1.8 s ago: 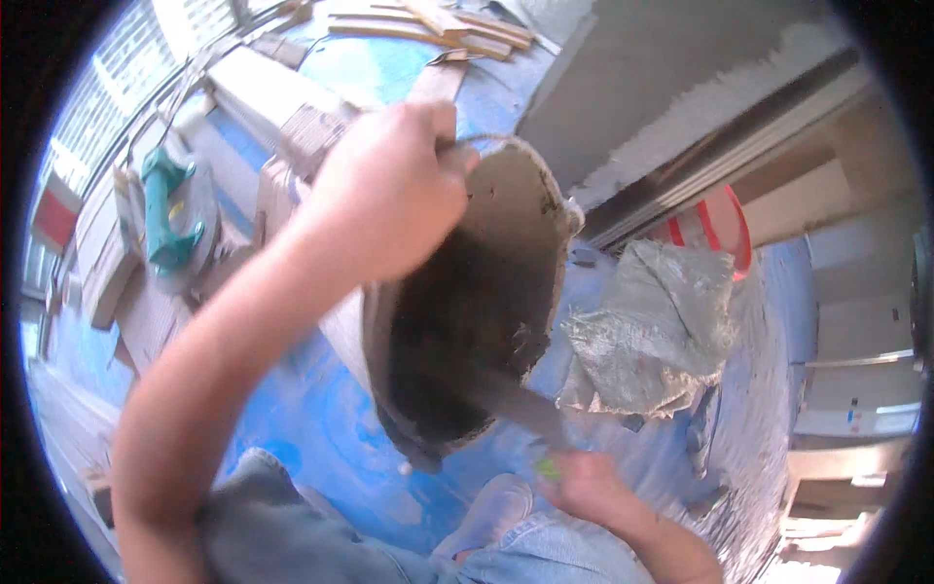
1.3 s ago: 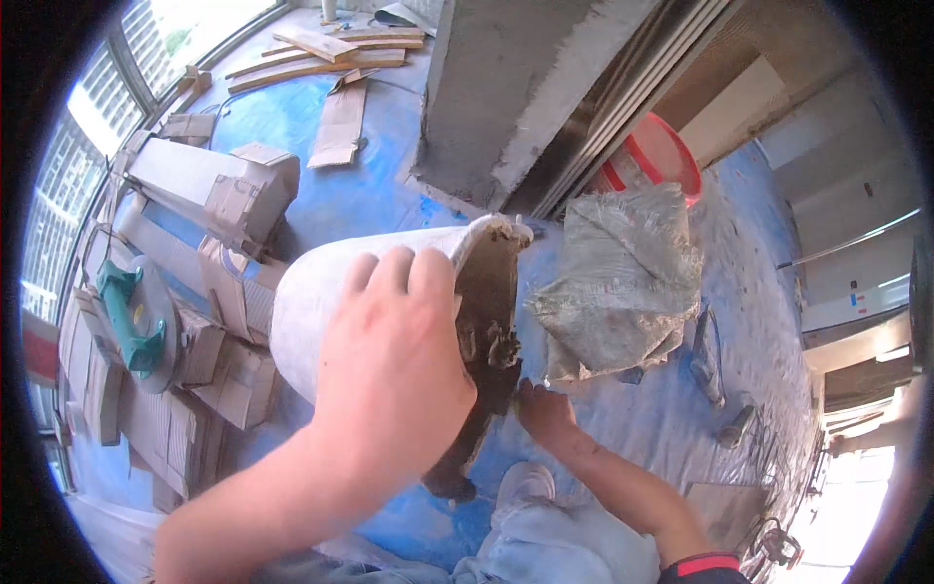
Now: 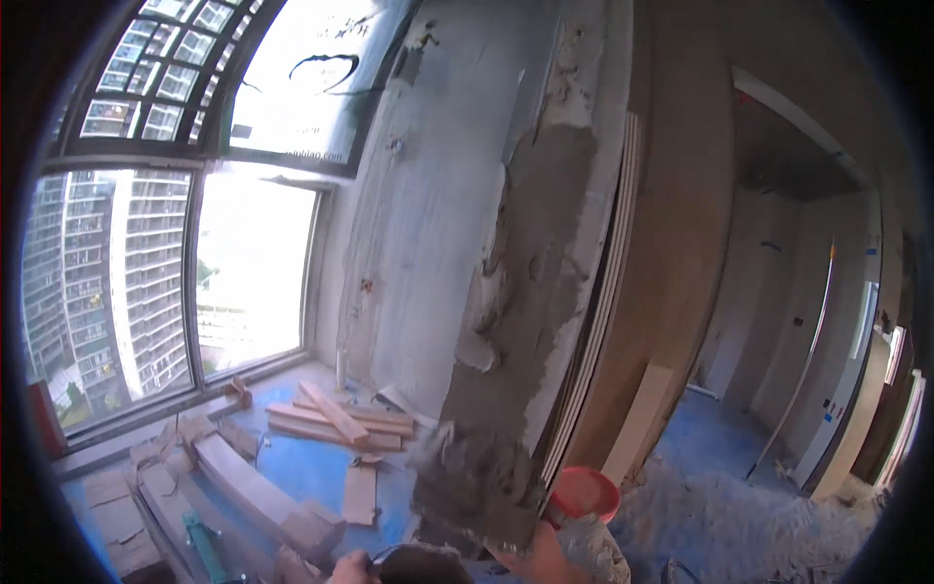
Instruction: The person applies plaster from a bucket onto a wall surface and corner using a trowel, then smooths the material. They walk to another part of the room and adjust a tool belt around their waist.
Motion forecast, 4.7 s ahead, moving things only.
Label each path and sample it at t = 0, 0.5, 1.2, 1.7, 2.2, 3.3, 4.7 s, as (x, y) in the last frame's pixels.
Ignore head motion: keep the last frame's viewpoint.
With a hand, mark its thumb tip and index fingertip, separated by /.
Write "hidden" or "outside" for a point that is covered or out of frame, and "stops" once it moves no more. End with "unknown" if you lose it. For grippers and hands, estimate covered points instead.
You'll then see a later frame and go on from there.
white plaster-crusted bucket: (413, 566) hidden hidden (405, 558) (398, 576) outside outside
trowel with lime-green handle: (482, 499) (513, 123) (555, 146) (626, 181) (561, 168) (523, 378) (480, 506)
right hand: (493, 546)/(500, 525) (468, 183)/(476, 209) (555, 149)/(561, 169) (633, 198)/(633, 212) (583, 175)/(596, 208) (540, 399)/(568, 388) (503, 526)/(521, 515)

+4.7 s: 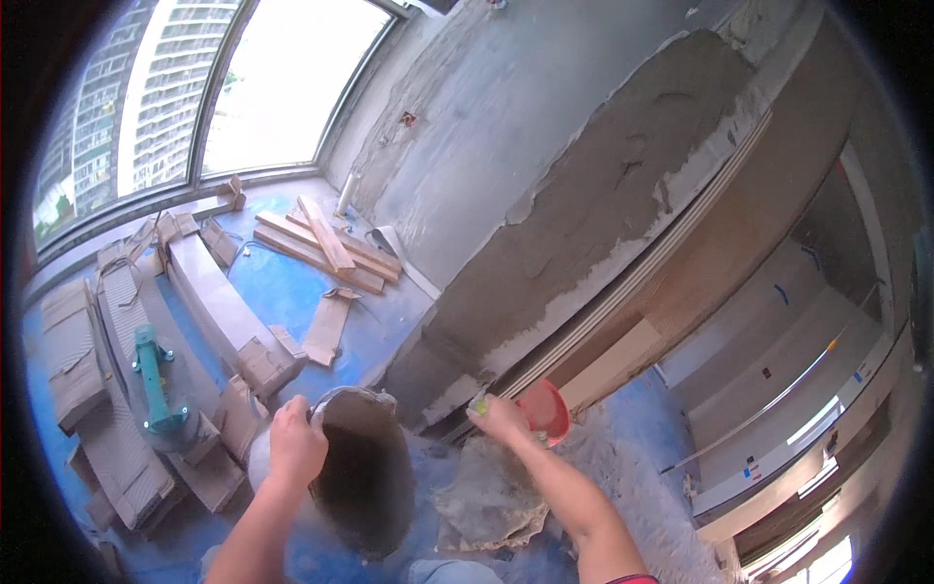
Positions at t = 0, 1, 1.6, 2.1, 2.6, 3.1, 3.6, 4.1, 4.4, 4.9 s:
white plaster-crusted bucket: (340, 470) (330, 470) (337, 470) (333, 471) (332, 470) (322, 465) (295, 477) (281, 480) (284, 473) (284, 470)
trowel with lime-green handle: (452, 383) (673, 280) (389, 419) (404, 400) (493, 338) (397, 383) (425, 296) (437, 311) (421, 304) (412, 243)
left hand: (315, 417)/(307, 417) (267, 422)/(261, 423) (255, 433)/(246, 439) (253, 431)/(244, 438) (265, 425)/(257, 432) (283, 456)/(274, 462) (270, 520)/(267, 528) (280, 527)/(278, 541) (271, 520)/(275, 543) (263, 526)/(275, 553)
right hand: (468, 412)/(487, 407) (611, 339)/(622, 335) (390, 460)/(398, 454) (410, 437)/(421, 433) (486, 374)/(497, 381) (399, 415)/(411, 422) (400, 329)/(408, 336) (447, 302)/(479, 306) (421, 287)/(454, 285) (422, 228)/(448, 223)

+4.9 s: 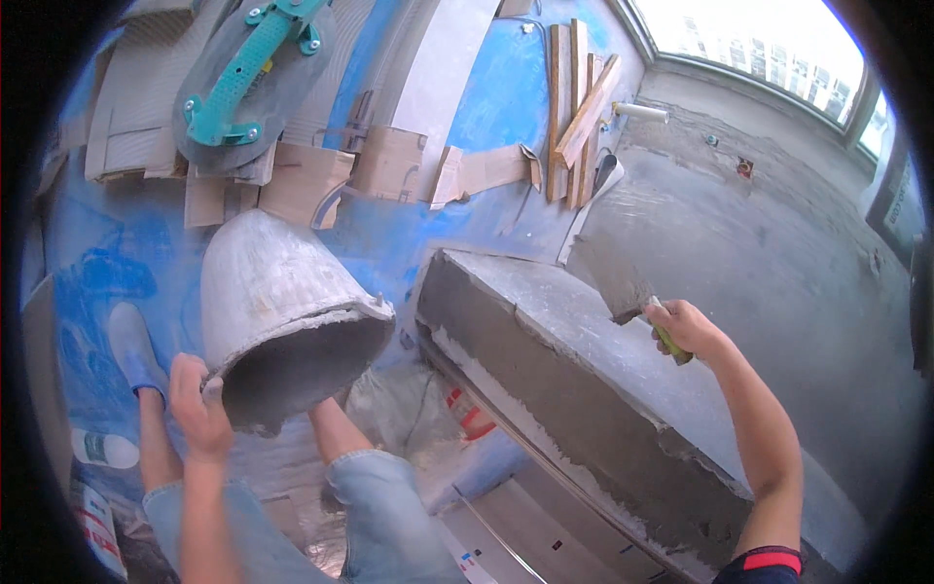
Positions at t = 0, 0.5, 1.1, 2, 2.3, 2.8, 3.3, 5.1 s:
trowel with lime-green handle: (628, 291) (549, 320) (500, 276) (464, 258) (442, 279) (412, 321) (430, 315) outside
left hand: (216, 376)/(205, 382) (215, 374)/(201, 383) (212, 378)/(199, 385) (207, 379)/(193, 387) (207, 376)/(198, 380) (203, 375)/(197, 370) (193, 373)/(176, 348) (210, 324)/(194, 326)
right hand: (648, 306)/(657, 329) (577, 300)/(610, 319) (523, 259)/(555, 285) (482, 252)/(507, 261) (441, 303)/(453, 320) (381, 354)/(387, 357) (404, 351)/(411, 353) outside

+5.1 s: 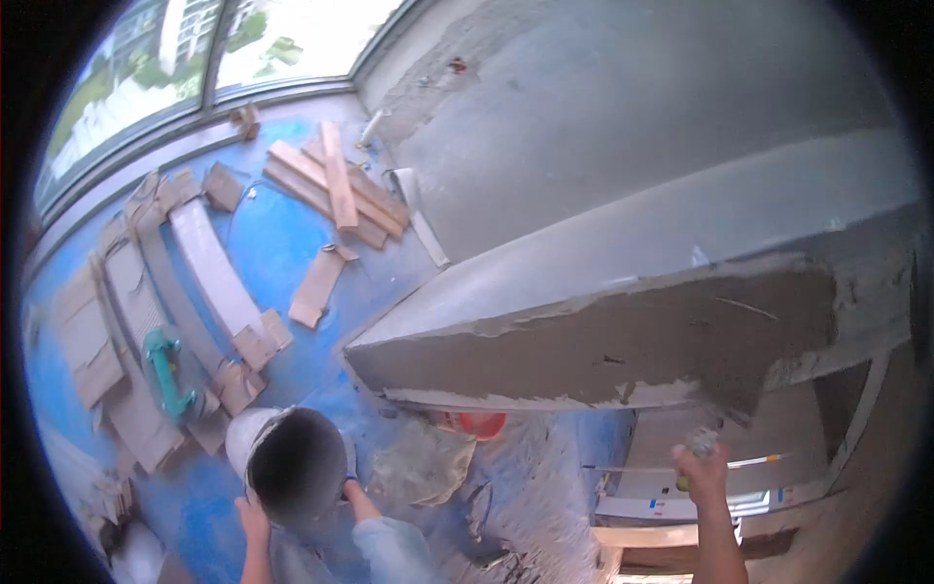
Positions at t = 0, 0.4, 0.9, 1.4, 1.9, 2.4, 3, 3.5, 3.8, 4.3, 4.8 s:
trowel with lime-green handle: (721, 401) (473, 374) (548, 337) (723, 254) (492, 354) (519, 263) (375, 362) (421, 284) (344, 279) (355, 349) (388, 316)
right hand: (669, 450)/(677, 442) (466, 453)/(484, 455) (524, 385)/(531, 394) (694, 286)/(696, 300) (495, 355)/(499, 368) (494, 294)/(504, 304) (360, 358)/(364, 366) (401, 258)/(406, 271) (365, 282)/(384, 275) (351, 331)/(381, 324) (382, 300)/(411, 288)

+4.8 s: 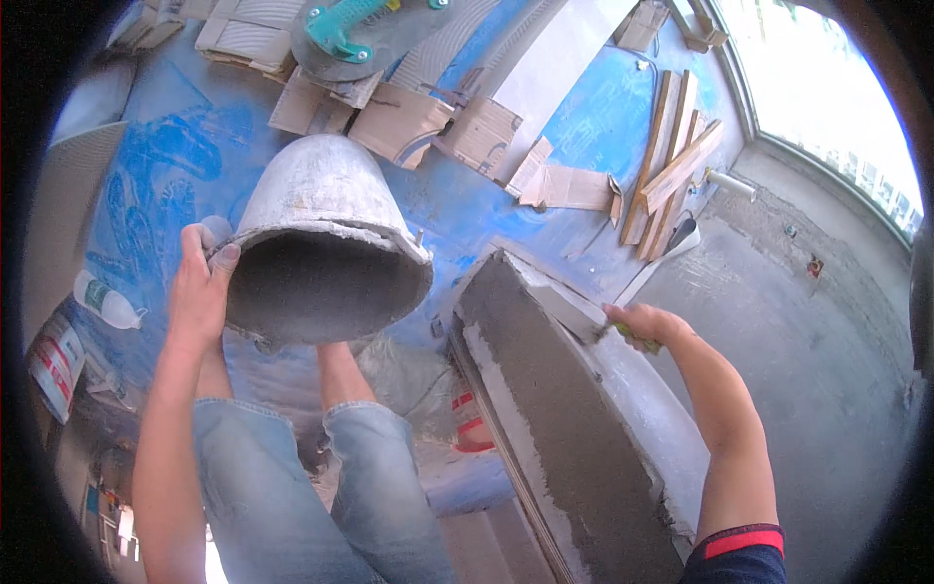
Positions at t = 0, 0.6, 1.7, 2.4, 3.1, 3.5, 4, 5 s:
white plaster-crusted bucket: (327, 244) (324, 245) (318, 247) (126, 182) (135, 198) stops
trowel with lime-green handle: (588, 318) (581, 330) (485, 405) (448, 319) (478, 300) (503, 351) (567, 451) outside
left hand: (230, 245)/(205, 238) (232, 243)/(208, 242) (210, 260)/(223, 236) (56, 217)/(68, 210) (57, 315)/(76, 328) (54, 315)/(70, 326) (49, 320)/(71, 323) unknown
right hand: (609, 307)/(631, 338) (612, 324)/(639, 344) (462, 411)/(468, 413) (407, 340)/(413, 346) (440, 317)/(435, 325) (451, 371)/(448, 381) (502, 479)/(496, 479) outside

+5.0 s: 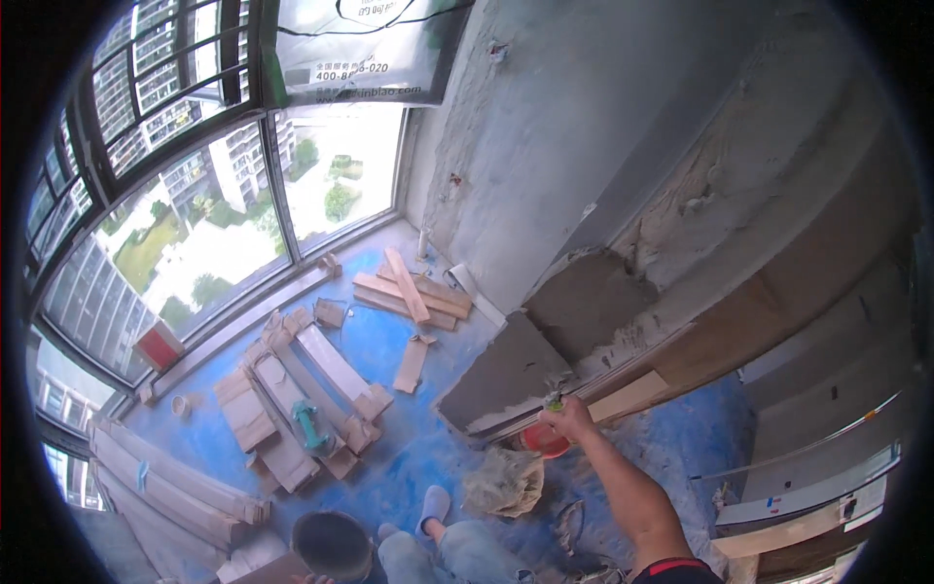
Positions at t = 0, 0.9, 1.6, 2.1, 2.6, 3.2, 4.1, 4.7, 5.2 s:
trowel with lime-green handle: (544, 365) (582, 373) (578, 380) (534, 403) (603, 357) (490, 389) (482, 374) (616, 200) (547, 289)
left hand: (291, 575)/(309, 572) (302, 569)/(322, 570) (322, 574)/(342, 575) (326, 568)/(343, 568) (318, 561)/(335, 565) (297, 530)/(317, 538) (224, 461)/(243, 482) (252, 436)/(268, 455) (267, 468)/(285, 483)
right hand: (535, 414)/(545, 414) (564, 425)/(574, 425) (561, 429)/(571, 432) (532, 441)/(541, 440) (586, 418)/(589, 413) (479, 442)/(489, 444) (435, 395)/(446, 407) (528, 253)/(534, 274) (525, 323)/(531, 336)

